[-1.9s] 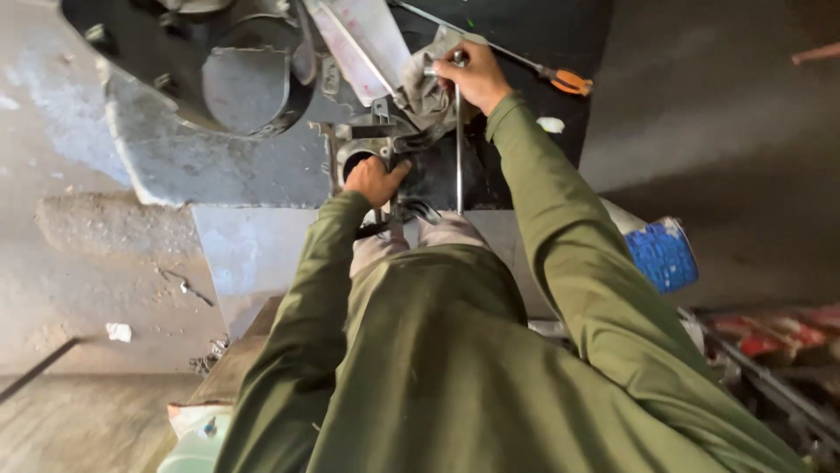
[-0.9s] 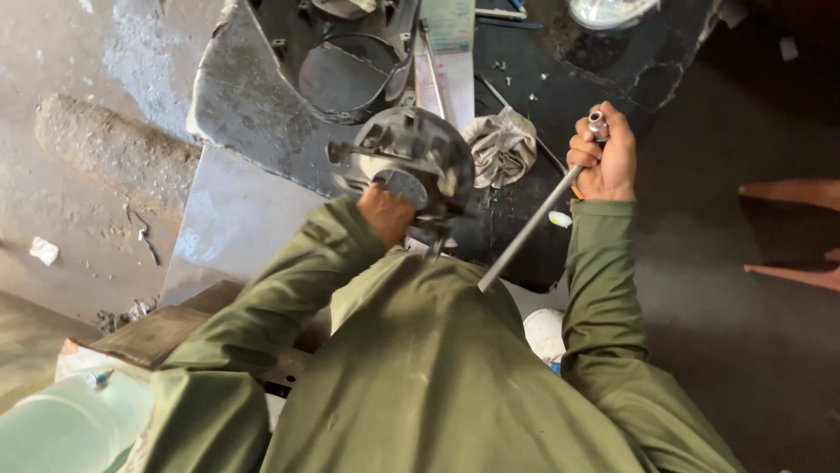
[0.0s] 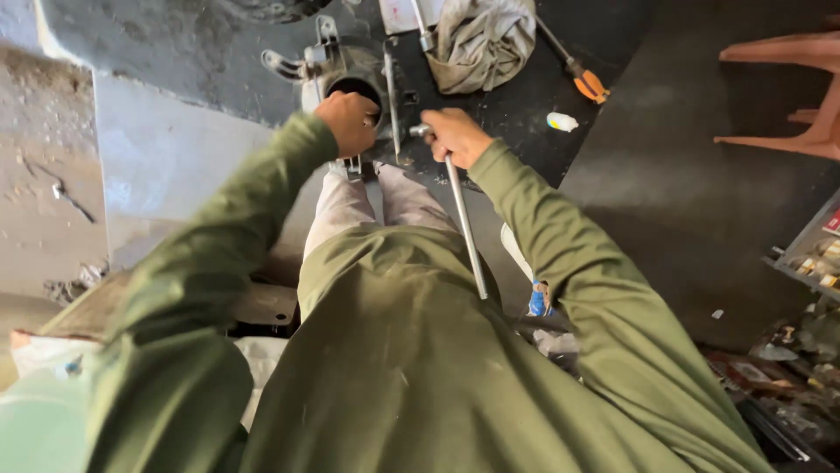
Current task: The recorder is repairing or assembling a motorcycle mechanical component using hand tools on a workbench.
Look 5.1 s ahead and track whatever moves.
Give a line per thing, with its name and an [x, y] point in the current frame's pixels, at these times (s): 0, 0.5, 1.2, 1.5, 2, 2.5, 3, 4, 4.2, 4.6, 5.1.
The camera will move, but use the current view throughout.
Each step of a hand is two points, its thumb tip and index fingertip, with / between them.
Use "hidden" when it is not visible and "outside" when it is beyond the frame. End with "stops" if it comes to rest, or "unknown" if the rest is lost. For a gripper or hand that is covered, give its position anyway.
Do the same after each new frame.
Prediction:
black headlight housing with metal bracket: [346, 95] [359, 94] [364, 95] [359, 94] [358, 89] [370, 91] [372, 102] [371, 98] [374, 101] [370, 98] [378, 94]
long steel socket wrench handle: [462, 214] [466, 211] [456, 220] [454, 225] [453, 221] [461, 198] [475, 202] [453, 177] [453, 177] [445, 151] [484, 147]
small chrome socket: [417, 130] [418, 138] [417, 135] [414, 140] [415, 138] [428, 131] [447, 112] [419, 95] [418, 98] [418, 90] [501, 73]
left hand: [369, 141]/[376, 119] [409, 104]/[377, 122] [409, 102]/[382, 117] [405, 98]/[380, 128] [406, 99]/[380, 114] [405, 102]/[416, 82] [411, 111]/[418, 95] [419, 112]/[391, 133] [417, 111]/[392, 134] [420, 114]/[395, 133] [424, 111]/[421, 97]
right hand: [424, 114]/[429, 126] [418, 118]/[422, 133] [425, 120]/[427, 144] [422, 124]/[428, 138] [426, 121]/[432, 132] [439, 106]/[442, 111] [466, 95]/[461, 104] [430, 73]/[436, 84] [428, 77]/[434, 87] [433, 67]/[438, 71] [519, 58]/[519, 60]

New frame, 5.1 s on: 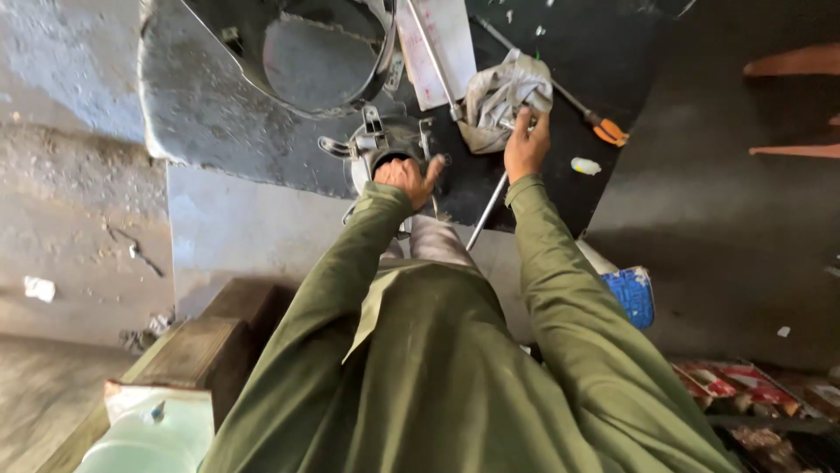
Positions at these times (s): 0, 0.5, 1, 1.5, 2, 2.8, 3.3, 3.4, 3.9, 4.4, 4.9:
black headlight housing with metal bracket: [390, 154] [452, 200] [462, 271] [445, 282] [458, 224] [522, 184] [546, 207] [554, 200] [567, 208] [503, 191] [524, 181]
long steel socket wrench handle: [496, 194] [509, 187] [512, 216] [514, 246] [504, 206] hidden hidden hidden hidden [515, 242] [515, 242]
small chrome socket: [508, 124] [524, 123] hidden hidden hidden hidden hidden hidden hidden hidden [577, 232]
left hand: [435, 166]/[432, 153] [447, 215]/[435, 220] [373, 219]/[414, 223] [386, 237]/[414, 255] [420, 198]/[454, 212] [442, 314]/[504, 242] [408, 292]/[479, 245] [445, 309]/[489, 273] [496, 344]/[524, 302] [483, 257]/[505, 198] [498, 206]/[489, 224]
right hand: [525, 110]/[526, 110] [518, 125]/[540, 114] [532, 100]/[542, 93] [545, 131]/[545, 124] [529, 156]/[527, 151] [590, 104]/[571, 92] [601, 114]/[585, 95] [597, 120]/[582, 100] [588, 123]/[578, 98] [563, 165]/[557, 139] [587, 240]/[584, 219]

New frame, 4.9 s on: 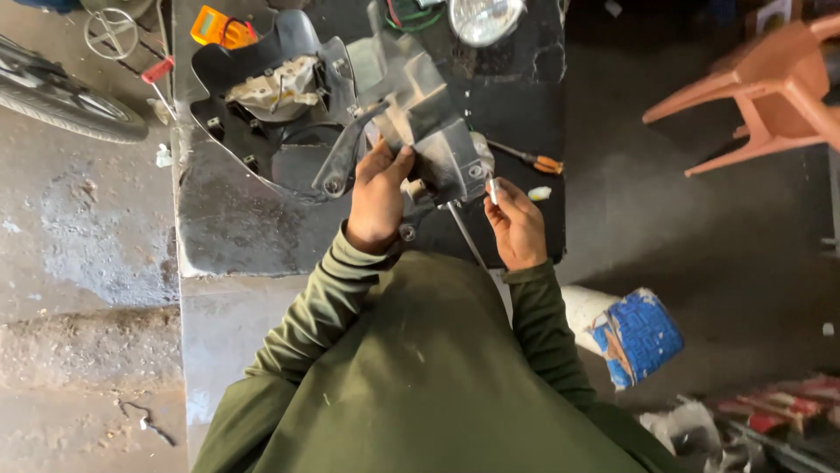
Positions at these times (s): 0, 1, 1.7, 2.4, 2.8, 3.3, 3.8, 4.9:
black headlight housing with metal bracket: [420, 129] [429, 152] [439, 158] [435, 158] [422, 158] [431, 146] [424, 156] [421, 181]
small chrome socket: [493, 192] [496, 230] [509, 228] [499, 215] hidden hidden hidden [446, 207]
left hand: [411, 151]/[412, 171] [459, 208]/[431, 158] [476, 209]/[461, 183] [461, 204]/[416, 164] [456, 203]/[420, 167] [490, 213]/[472, 174] [466, 215]/[466, 192] [415, 204]/[413, 198]
right hand: [502, 192]/[495, 182] [516, 216]/[500, 238] [523, 212]/[502, 202] [514, 212]/[497, 210] [506, 215]/[489, 203] [510, 208]/[485, 203] [514, 213]/[496, 208] [446, 206]/[452, 198]

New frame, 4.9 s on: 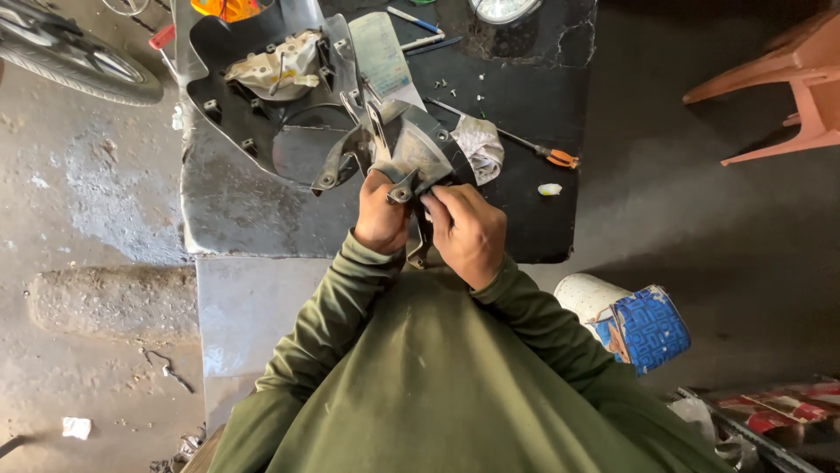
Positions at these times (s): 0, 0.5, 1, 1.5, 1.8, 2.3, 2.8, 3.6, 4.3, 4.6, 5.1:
small chrome socket: [428, 197] [418, 196] [404, 190] [401, 192] [402, 193] [398, 187] [393, 186] [434, 207] [376, 183] [384, 179] [387, 178]
left hand: [404, 185]/[402, 179] [404, 177]/[402, 179] [400, 176]/[406, 162] [400, 179]/[407, 162] [399, 177]/[396, 170] [389, 166]/[390, 172] [395, 164]/[406, 169] [390, 155]/[409, 151] [382, 150]/[404, 146] [389, 150]/[414, 151] [398, 156]/[416, 157]
right hand: [428, 196]/[435, 187] [421, 197]/[428, 188] [408, 196]/[410, 187] [399, 197]/[416, 184] [405, 196]/[413, 187] [399, 192]/[405, 183] [394, 189]/[403, 181] [443, 210]/[448, 191] [373, 197]/[374, 175] [381, 188]/[390, 169] [385, 191]/[397, 174]

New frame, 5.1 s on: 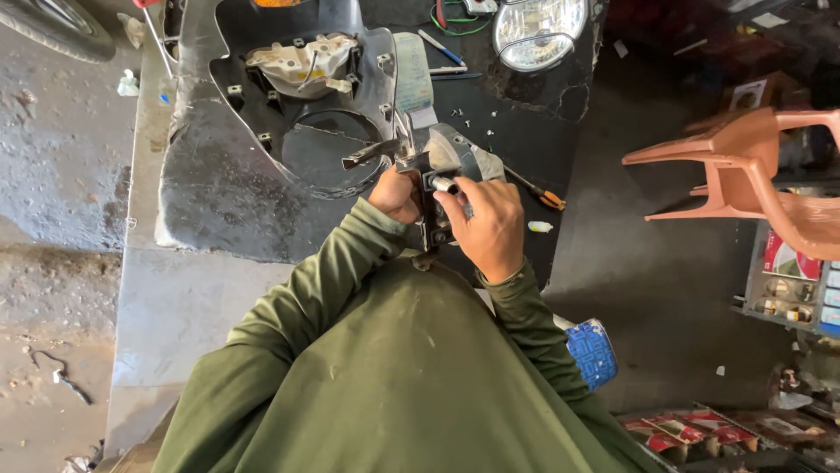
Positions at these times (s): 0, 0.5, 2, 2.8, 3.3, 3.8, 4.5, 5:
small chrome socket: [444, 184] [441, 181] [433, 180] [439, 188] [472, 204] [463, 237] [465, 231] [464, 229]
left hand: [419, 162]/[438, 166] [417, 154]/[438, 161] [417, 162]/[430, 164] [408, 165]/[420, 174] [412, 166]/[420, 174] [406, 152]/[421, 165] [409, 134]/[439, 152] [412, 139]/[442, 147]
right hand: [439, 196]/[454, 182] [437, 196]/[453, 179] [435, 193]/[434, 176] [435, 194]/[440, 182] [482, 218]/[481, 206] [462, 246]/[474, 230] [459, 253]/[469, 215] [453, 247]/[471, 214]

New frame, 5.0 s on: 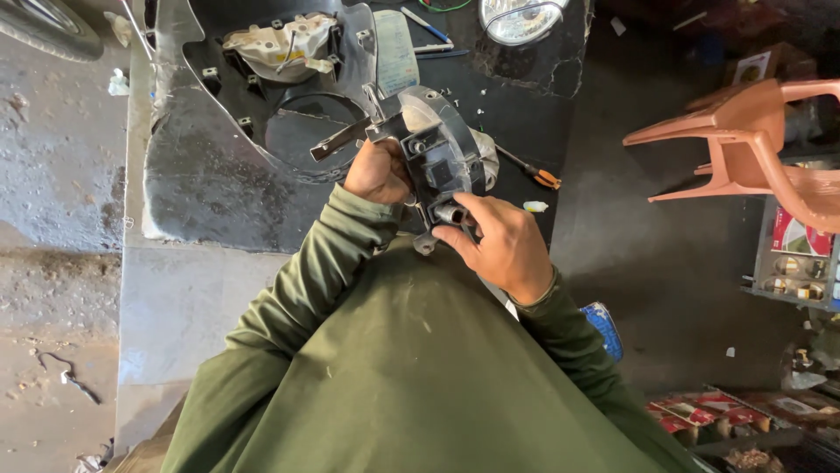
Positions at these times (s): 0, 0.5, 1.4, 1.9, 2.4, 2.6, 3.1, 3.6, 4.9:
left hand: [397, 124]/[428, 131] [395, 121]/[423, 128] [392, 123]/[428, 139] [392, 122]/[422, 133] [390, 122]/[414, 135] [387, 125]/[397, 143] [386, 125]/[410, 134] [378, 124]/[394, 142] [385, 128]/[411, 135]
right hand: [440, 231]/[456, 196] [442, 229]/[458, 202] [443, 219]/[454, 207] [439, 224]/[449, 205] [439, 228]/[440, 209] [429, 234]/[448, 195] [433, 229]/[453, 204] [433, 228]/[451, 212] [435, 227]/[447, 215]

